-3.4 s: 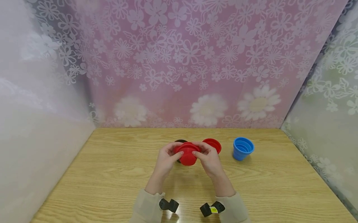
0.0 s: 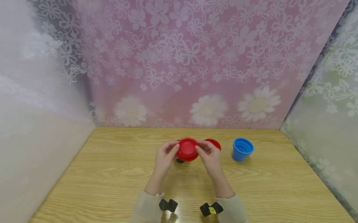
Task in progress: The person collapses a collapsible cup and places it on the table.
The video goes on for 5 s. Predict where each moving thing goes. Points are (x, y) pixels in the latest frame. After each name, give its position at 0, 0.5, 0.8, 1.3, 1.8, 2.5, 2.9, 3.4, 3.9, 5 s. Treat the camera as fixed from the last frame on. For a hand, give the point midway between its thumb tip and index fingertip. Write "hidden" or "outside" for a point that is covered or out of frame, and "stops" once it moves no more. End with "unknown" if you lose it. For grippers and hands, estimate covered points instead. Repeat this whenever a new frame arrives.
red collapsible cup: (187, 149) (188, 152) (189, 155) (190, 156) (190, 157) (181, 144) (184, 145) (186, 146) (188, 148) (187, 153)
left hand: (184, 144) (184, 147) (185, 150) (186, 150) (189, 147) (176, 142) (179, 142) (181, 142) (183, 145) (184, 146)

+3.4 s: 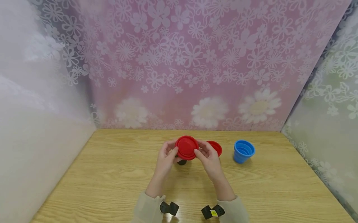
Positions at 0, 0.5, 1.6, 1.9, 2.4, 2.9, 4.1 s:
red collapsible cup: (187, 147) (189, 150) (188, 154) (188, 155) stops
left hand: (182, 144) (184, 147) (185, 148) (187, 147) stops

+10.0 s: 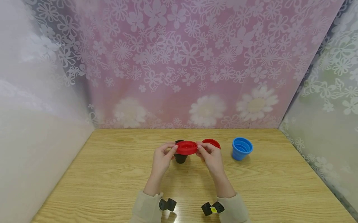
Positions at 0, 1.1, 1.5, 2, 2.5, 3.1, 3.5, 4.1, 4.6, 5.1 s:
red collapsible cup: (186, 147) (188, 145) (188, 145) (187, 145) (186, 145) (172, 148) (163, 151) (155, 152) (153, 153) (153, 156)
left hand: (182, 146) (182, 145) (182, 146) (182, 145) (181, 145) (168, 149) (157, 152) (151, 153) stops
right hand: (201, 144) (201, 143) (202, 143) (202, 143) (200, 143) (185, 145) (175, 148) (165, 151) (163, 153) (163, 156)

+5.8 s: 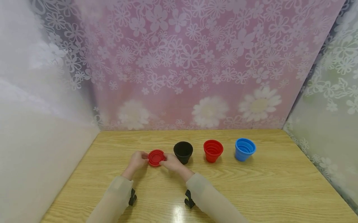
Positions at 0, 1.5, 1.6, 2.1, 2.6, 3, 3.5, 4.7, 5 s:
left hand: (152, 158) (165, 156) (167, 156) (175, 153) (178, 151) (180, 152) (181, 152) (183, 148) (183, 148)
right hand: (165, 158) (181, 163) (184, 163) (195, 157) (195, 151) (193, 151) (194, 151) (197, 147) (197, 146)

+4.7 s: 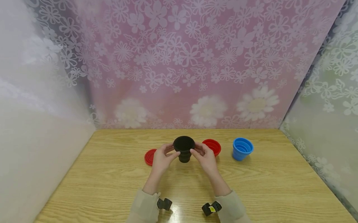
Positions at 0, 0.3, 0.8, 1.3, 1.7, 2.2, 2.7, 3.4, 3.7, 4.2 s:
black collapsible cup: (184, 149) (184, 149) (185, 149) (185, 156) (185, 160) stops
left hand: (181, 147) (181, 147) (181, 146) (180, 148) (180, 148) (180, 148) (184, 152) (185, 155) (185, 152) (184, 150)

